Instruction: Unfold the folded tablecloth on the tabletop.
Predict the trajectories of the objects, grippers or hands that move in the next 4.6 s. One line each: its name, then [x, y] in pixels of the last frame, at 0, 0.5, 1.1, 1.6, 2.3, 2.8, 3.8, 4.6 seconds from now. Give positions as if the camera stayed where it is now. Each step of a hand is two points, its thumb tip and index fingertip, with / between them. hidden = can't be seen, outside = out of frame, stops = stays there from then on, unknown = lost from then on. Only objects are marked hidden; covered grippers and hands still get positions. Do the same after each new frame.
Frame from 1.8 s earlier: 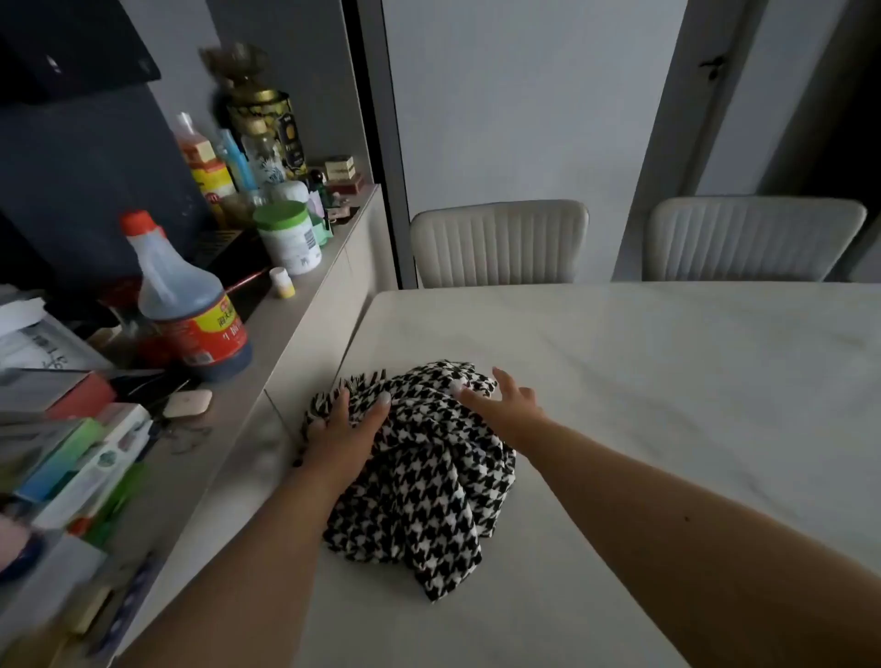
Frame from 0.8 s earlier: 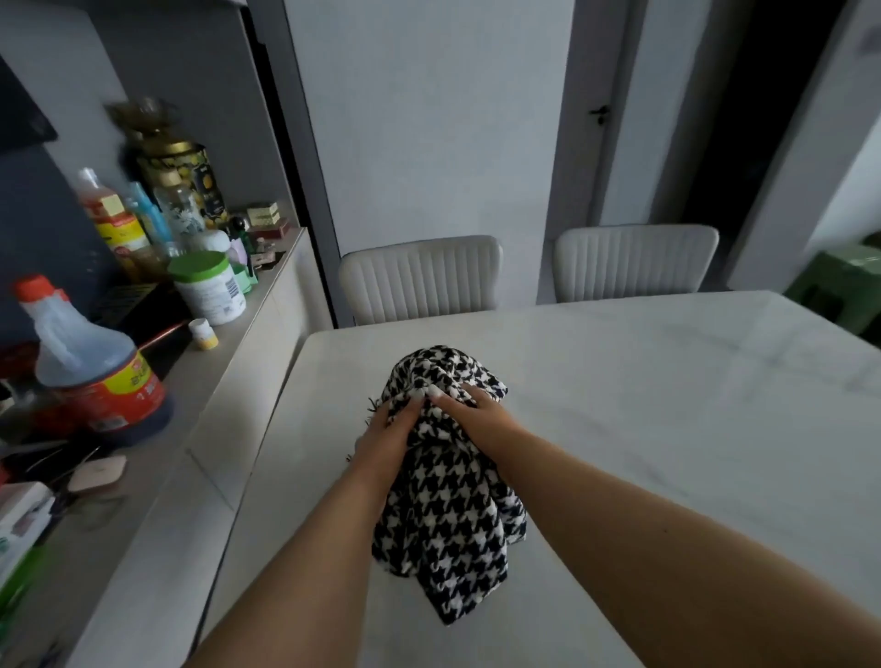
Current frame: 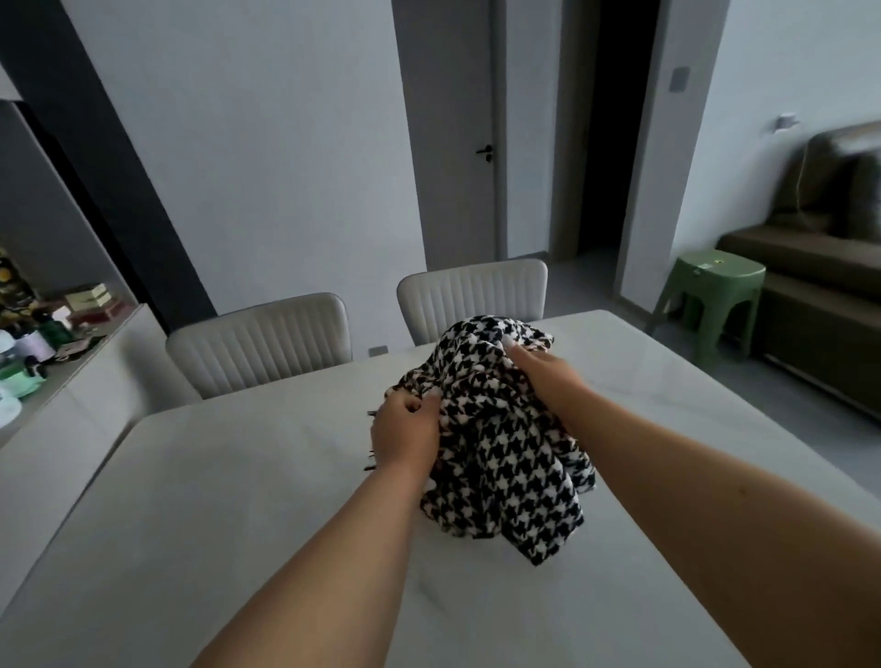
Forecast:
black-and-white houndstooth tablecloth: [493, 434] [519, 480] [498, 469] [455, 518] [494, 483] [532, 455] [471, 440] [434, 462]
left hand: [434, 386]/[427, 412] [413, 470]/[418, 486] [441, 477]/[447, 496] [363, 504]/[360, 543] [366, 444]/[396, 455] [420, 462]/[442, 473] [281, 548]/[278, 546] [218, 570]/[213, 583]
right hand: [496, 336]/[499, 359] [462, 465]/[476, 435] [454, 508]/[469, 525] [410, 442]/[408, 417] [507, 385]/[508, 397] [455, 459]/[461, 468] [398, 462]/[417, 432] [345, 495]/[355, 451]

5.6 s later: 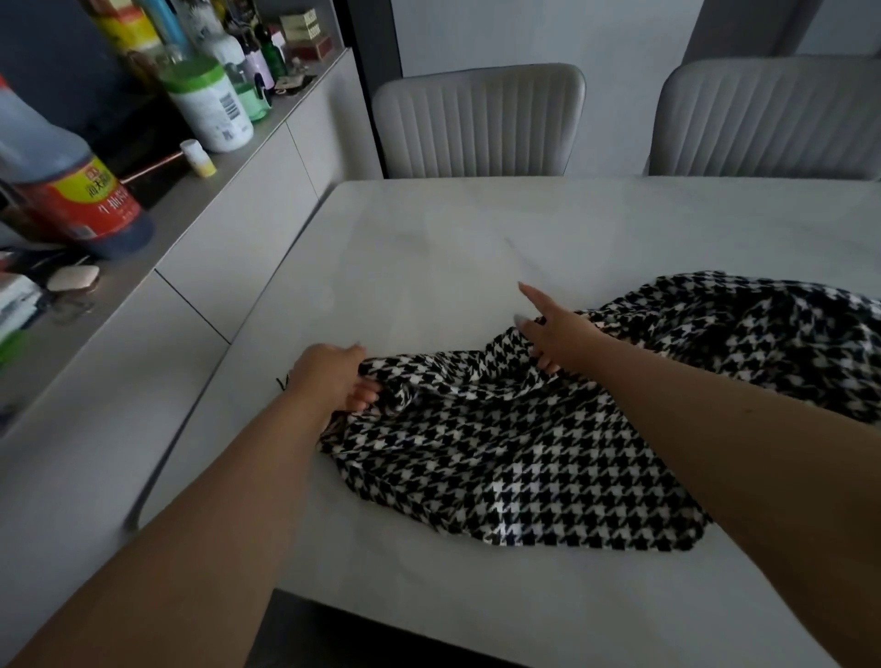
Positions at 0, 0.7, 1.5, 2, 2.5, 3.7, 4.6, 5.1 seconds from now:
black-and-white houndstooth tablecloth: [592, 420] [552, 363] [531, 377] [525, 393] [536, 404] [477, 327] [517, 327] [519, 327]
left hand: [366, 344]/[365, 365] [319, 375]/[299, 390] [329, 365]/[360, 378] [251, 443]/[223, 457] [361, 303]/[347, 324] [334, 176]/[324, 159] [355, 331]/[325, 309] [396, 350]/[379, 317]
right hand: [512, 314]/[517, 283] [445, 354]/[455, 366] [428, 485]/[453, 469] [399, 547]/[406, 543] [497, 280]/[504, 301] [499, 173]/[523, 144] [428, 318]/[460, 301] [442, 365]/[469, 330]

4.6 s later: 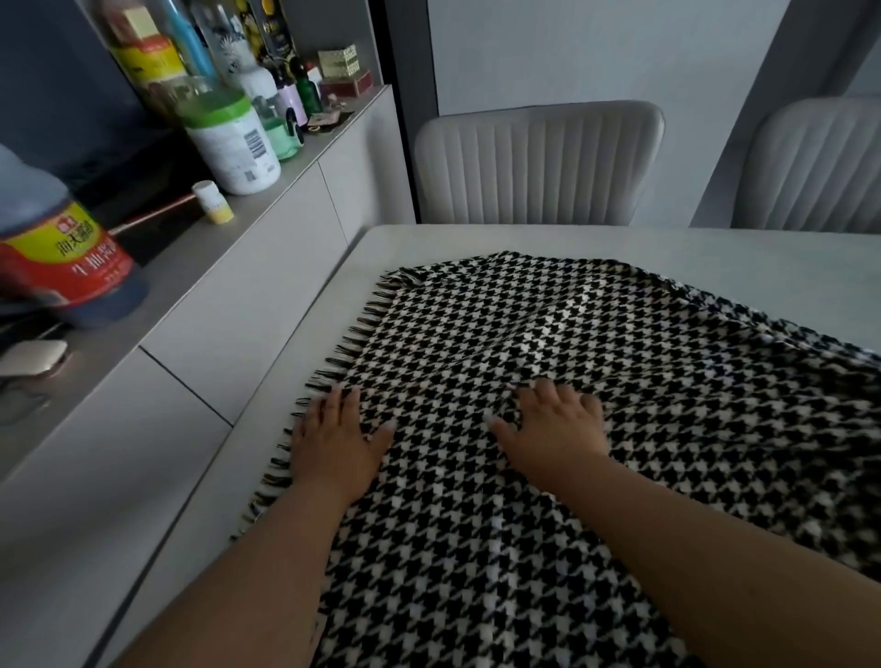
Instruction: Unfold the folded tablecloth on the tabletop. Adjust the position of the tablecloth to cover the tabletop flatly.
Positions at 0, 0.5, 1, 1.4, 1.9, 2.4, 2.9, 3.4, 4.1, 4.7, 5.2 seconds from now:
black-and-white houndstooth tablecloth: [606, 427] [621, 436] [658, 513] [688, 525] [604, 515] [562, 355] [503, 416] [494, 419] [545, 432] [678, 473] [678, 473]
left hand: [389, 418]/[352, 384] [446, 455]/[421, 401] [469, 573]/[431, 484] [470, 564]/[428, 486] [439, 504]/[405, 443] [397, 473]/[368, 413] [373, 476]/[352, 411] [375, 472]/[350, 409] [378, 473]/[350, 419] [446, 574]/[414, 503] outside
right hand: [488, 412]/[524, 383] [518, 495]/[547, 436] outside outside [548, 405]/[564, 390] [397, 352]/[419, 326] [438, 301]/[461, 288] [414, 311]/[443, 291] [376, 446]/[398, 389] [564, 592]/[587, 517] outside

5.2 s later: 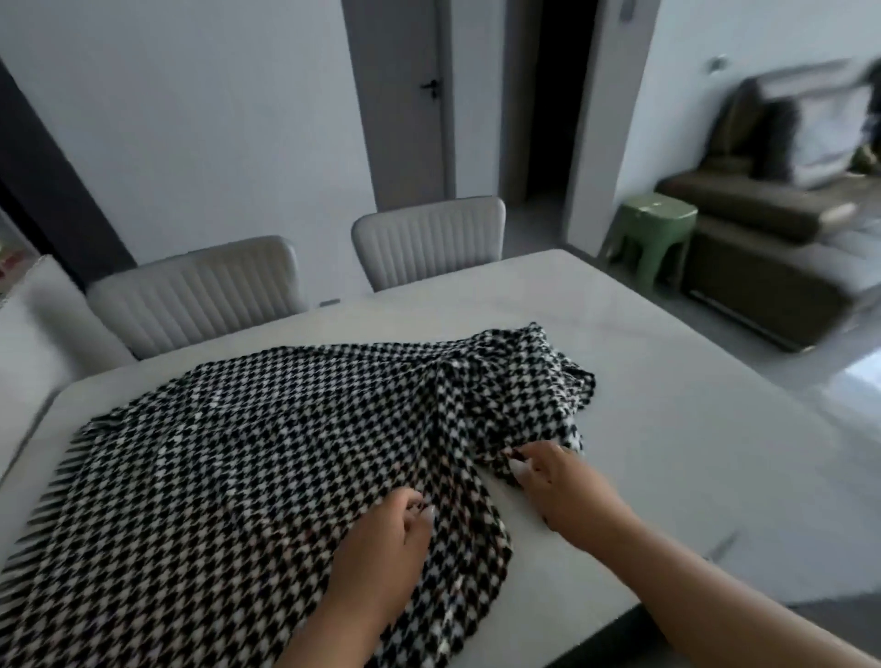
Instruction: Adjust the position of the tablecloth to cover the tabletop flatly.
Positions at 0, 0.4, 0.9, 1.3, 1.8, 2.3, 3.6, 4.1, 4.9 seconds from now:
black-and-white houndstooth tablecloth: [303, 461] [303, 461] [303, 461] [303, 461] [303, 461] [303, 461] [365, 457] [414, 448] [446, 428]
left hand: [432, 495]/[427, 484] [684, 474]/[658, 476] [879, 444]/[818, 431] [822, 379]/[774, 370] [753, 318]/[711, 314] [712, 284]/[678, 290] [593, 326]/[612, 331] [626, 317]/[609, 316] [649, 253]/[654, 262]
right hand: [509, 455]/[519, 456] [739, 422]/[727, 414] outside outside [797, 253]/[765, 245] [719, 227]/[687, 232] [546, 303]/[553, 333] [549, 250]/[551, 274] [585, 254]/[581, 285]

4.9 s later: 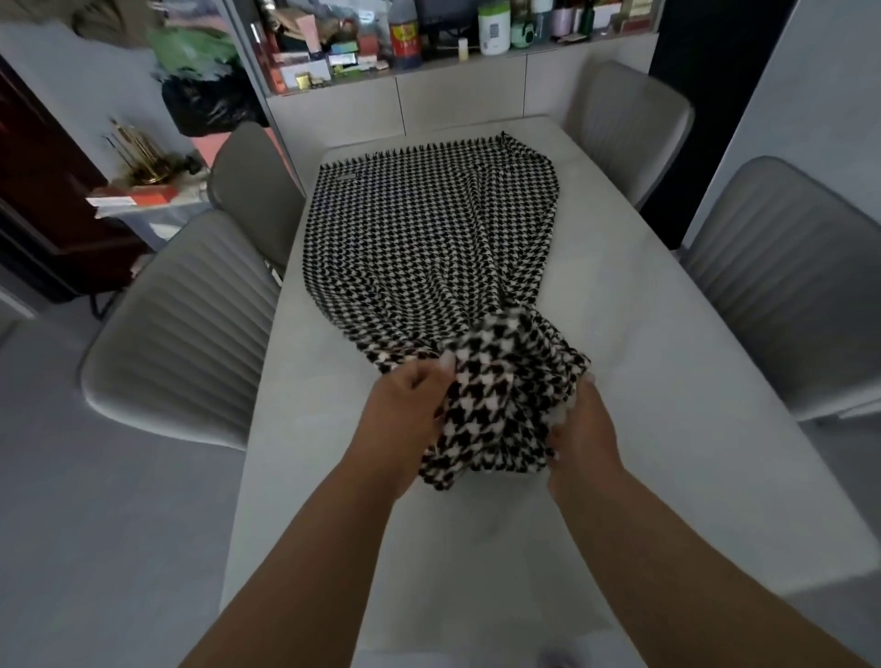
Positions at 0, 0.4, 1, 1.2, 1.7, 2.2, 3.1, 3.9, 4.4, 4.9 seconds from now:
black-and-white houndstooth tablecloth: [438, 282] [437, 314] [432, 306] [434, 312] [438, 315] [435, 315] [435, 335] [434, 353] [431, 371] [434, 392]
left hand: [449, 357]/[456, 392] [410, 451]/[422, 455] [353, 442]/[366, 451] [346, 443]/[352, 462] [402, 438]/[399, 443] [306, 406]/[318, 410] [304, 410]/[326, 404] [390, 466]/[403, 456] [295, 482]/[331, 492] [286, 583]/[302, 572]
right hand: [579, 371]/[549, 390] [524, 431]/[495, 460] [542, 441]/[536, 435] [572, 430]/[558, 429] [533, 504]/[522, 497] [672, 434]/[639, 433] [764, 393]/[662, 393] [642, 463]/[614, 462] [739, 434]/[688, 443] [700, 503]/[687, 495]

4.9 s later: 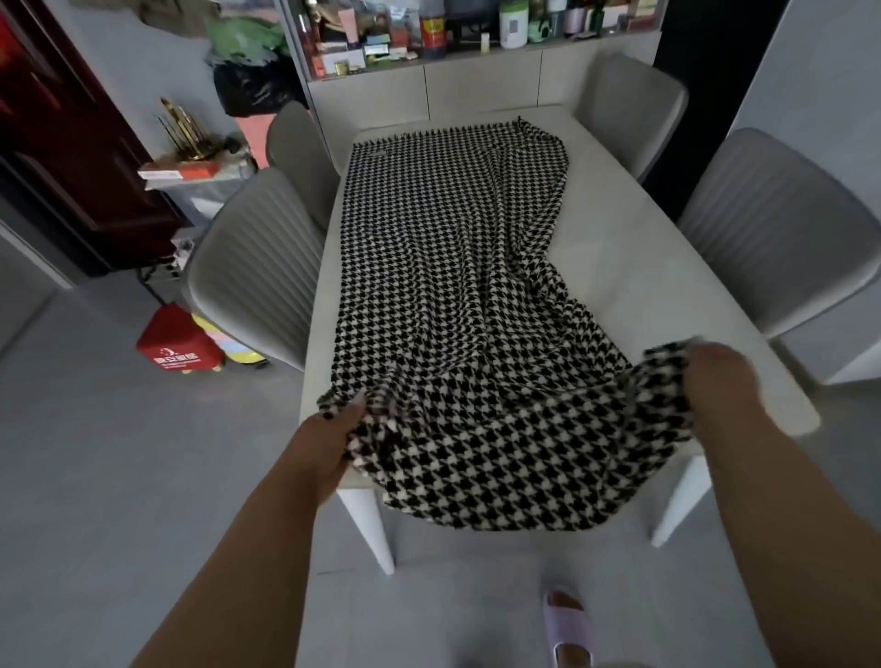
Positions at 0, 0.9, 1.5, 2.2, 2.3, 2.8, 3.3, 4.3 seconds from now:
black-and-white houndstooth tablecloth: [461, 317] [460, 330] [461, 332] [450, 337] [450, 334] [454, 329] [462, 299] [500, 269]
left hand: [366, 403]/[374, 403] [384, 449]/[386, 434] [388, 468]/[391, 477] [342, 494]/[348, 547] [346, 483]/[346, 512] [327, 473]/[296, 486] [486, 359]/[470, 351] [540, 343]/[525, 329]
right hand: [672, 351]/[665, 360] [600, 436]/[612, 448] [541, 463]/[543, 436] [545, 439]/[576, 418] [538, 438]/[571, 417] [574, 417]/[603, 414] [609, 331]/[628, 332] [649, 313]/[673, 306]

